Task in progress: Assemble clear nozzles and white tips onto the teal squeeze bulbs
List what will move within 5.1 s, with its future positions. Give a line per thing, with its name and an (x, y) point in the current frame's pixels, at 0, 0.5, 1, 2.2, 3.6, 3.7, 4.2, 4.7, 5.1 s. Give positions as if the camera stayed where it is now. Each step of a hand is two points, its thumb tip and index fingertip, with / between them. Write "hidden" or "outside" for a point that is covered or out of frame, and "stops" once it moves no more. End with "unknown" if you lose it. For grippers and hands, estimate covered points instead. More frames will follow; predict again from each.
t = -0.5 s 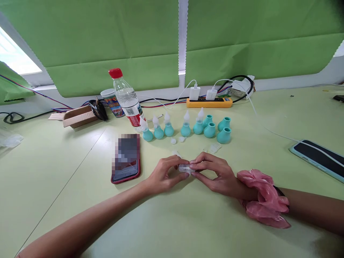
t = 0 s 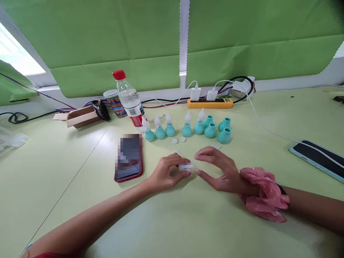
teal squeeze bulb: (224, 136) (224, 138) (231, 144) (203, 176) (192, 174) (192, 176) (180, 184) (177, 189) (177, 189)
clear plastic nozzle: (187, 167) (182, 167) (181, 168) (188, 174) (178, 172) (180, 172) (190, 178) (188, 181) (188, 180)
white silicone tip: (206, 154) (206, 154) (206, 154) (206, 154) (204, 155) (205, 156) (201, 168) (199, 177) (197, 177)
left hand: (191, 174)/(193, 165) (188, 172)/(187, 162) (183, 172)/(186, 166) (191, 181)/(191, 174) (187, 174)/(178, 171) (187, 176)/(182, 170) (190, 185)/(193, 174) (191, 187)/(191, 177) (191, 187)/(190, 178)
right hand: (200, 170)/(197, 161) (218, 143)/(228, 126) (225, 150)/(230, 140) (198, 175)/(196, 173) (208, 159)/(203, 151) (208, 161)/(202, 156) (200, 181)/(197, 172) (197, 189)/(194, 180) (195, 190)/(193, 183)

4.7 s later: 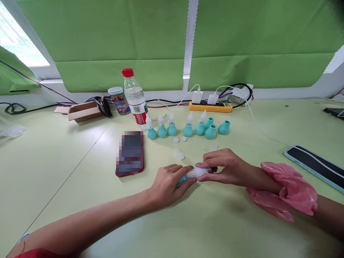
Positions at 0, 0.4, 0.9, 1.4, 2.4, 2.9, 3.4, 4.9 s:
teal squeeze bulb: (182, 180) (182, 180) (185, 180) (209, 159) (227, 136) stops
clear plastic nozzle: (191, 173) (191, 173) (191, 174) (217, 149) (228, 134) (232, 128) stops
clear plastic nozzle: (214, 148) (214, 148) (214, 148) (214, 148) (214, 148) (214, 149) (190, 167) (190, 170)
clear plastic nozzle: (179, 154) (179, 154) (179, 154) (179, 154) (186, 163) (183, 165) hidden (181, 156)
white silicone tip: (200, 172) (200, 172) (198, 172) (224, 141) (232, 128) (236, 123) stops
left hand: (194, 180)/(193, 171) (194, 179)/(193, 172) (192, 179)/(191, 173) (192, 182)/(197, 160) (187, 175)/(196, 175) (181, 168)/(190, 164) (192, 171)/(192, 170) (188, 174)/(188, 168)
right hand: (201, 180)/(197, 173) (199, 181)/(196, 176) (196, 180)/(192, 177) (218, 150)/(221, 147) (227, 132)/(222, 130) (215, 150)/(209, 148) (200, 172)/(193, 171) (195, 171)/(192, 169)

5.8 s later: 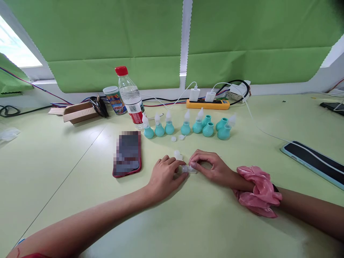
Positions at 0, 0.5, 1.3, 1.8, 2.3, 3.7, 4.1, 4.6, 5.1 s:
teal squeeze bulb: (209, 130) (209, 130) (209, 130) (209, 130) (209, 130) (198, 154) (192, 175) (191, 174) (177, 168)
clear plastic nozzle: (188, 169) (188, 169) (188, 169) (186, 170) (187, 170) (183, 172) (184, 168) (186, 169) (194, 157)
left hand: (186, 174)/(185, 167) (186, 173)/(185, 168) (187, 173)/(186, 167) (187, 174)/(185, 168) (188, 174)/(186, 168) (185, 173)/(187, 170) (185, 174)/(183, 165) (190, 179)/(185, 158) (180, 170)/(184, 159)
right hand: (192, 165)/(192, 168) (192, 164)/(192, 167) (189, 164)/(189, 165) (188, 166)/(187, 166) (188, 169)/(187, 168) (201, 152)/(198, 144) (194, 174)/(185, 159) (192, 174)/(184, 165) (199, 163)/(199, 158)

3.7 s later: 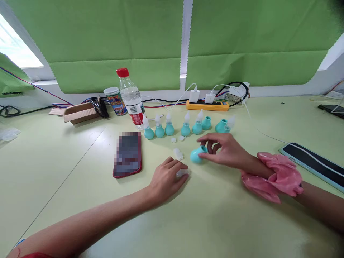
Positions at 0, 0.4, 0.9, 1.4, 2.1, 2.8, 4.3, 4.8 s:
teal squeeze bulb: (198, 155) (192, 175) (191, 174) (177, 169) (179, 176) (181, 175) (173, 172) (175, 172)
clear plastic nozzle: (183, 173) (184, 168) (186, 169) (195, 158) (192, 169) (190, 170) (183, 165) (186, 165)
white silicone tip: (182, 138) (182, 138) (182, 138) (182, 138) (182, 138) (182, 138) (193, 151) (194, 159)
left hand: (186, 173)/(187, 171) (185, 175)/(183, 166) (190, 179)/(185, 159) (180, 171)/(184, 159) (189, 179)/(188, 175) (188, 176)/(187, 171) (185, 171)/(182, 165) (188, 172)/(185, 164)
right hand: (201, 153)/(198, 145) (194, 174)/(186, 160) (192, 174)/(184, 166) (199, 163)/(199, 159) (197, 174)/(191, 168) (189, 167)/(193, 175) (195, 155)/(195, 152) (197, 165)/(192, 161)

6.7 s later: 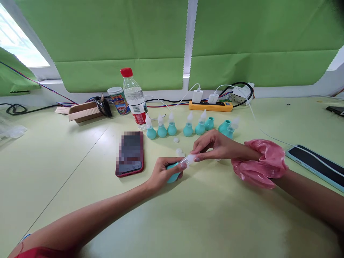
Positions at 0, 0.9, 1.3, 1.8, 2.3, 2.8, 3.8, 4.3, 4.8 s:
teal squeeze bulb: (173, 173) (169, 166) (162, 140) (166, 141) (169, 142) stops
clear plastic nozzle: (184, 163) (179, 157) (167, 126) (168, 131) (168, 134) stops
clear plastic nozzle: (180, 153) (180, 153) (180, 153) (180, 153) (182, 162) (184, 165) (182, 158) (184, 160) (184, 161)
white silicone tip: (191, 158) (185, 152) (169, 119) (169, 124) (168, 129) stops
white silicone tip: (217, 159) (217, 159) (217, 159) (217, 159) (217, 159) (210, 153) (203, 137) stops
left hand: (187, 165)/(191, 165) (181, 164)/(183, 159) (163, 154)/(153, 137) (181, 172)/(188, 154) (181, 171)/(186, 157) (181, 168)/(186, 162) (180, 159)/(183, 154) (184, 163)/(186, 158) (183, 163)/(186, 159)
right hand: (197, 163)/(192, 160) (186, 157)/(186, 156) (163, 114)/(171, 118) (164, 119)/(172, 124) (188, 140)/(191, 136) (205, 155)/(202, 157) (187, 158)/(185, 155) (187, 159)/(185, 159) (186, 159)/(185, 160)

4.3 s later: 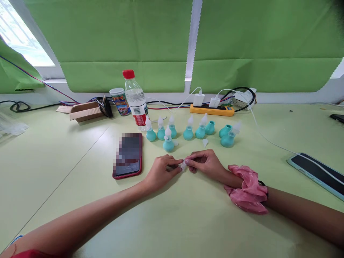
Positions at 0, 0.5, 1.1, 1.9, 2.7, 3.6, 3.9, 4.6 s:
left hand: (182, 168)/(185, 163) (182, 168)/(185, 164) (180, 168)/(185, 164) (176, 168)/(182, 165) (176, 170)/(183, 166) (177, 171)/(183, 170) (175, 168)/(185, 164) (177, 173)/(185, 166)
right hand: (186, 164)/(184, 163) (185, 163)/(184, 164) (185, 163)/(186, 165) (186, 167)/(183, 166) (187, 171)/(182, 167) (192, 156)/(187, 154) (201, 146)/(195, 144) (211, 134)/(208, 120)

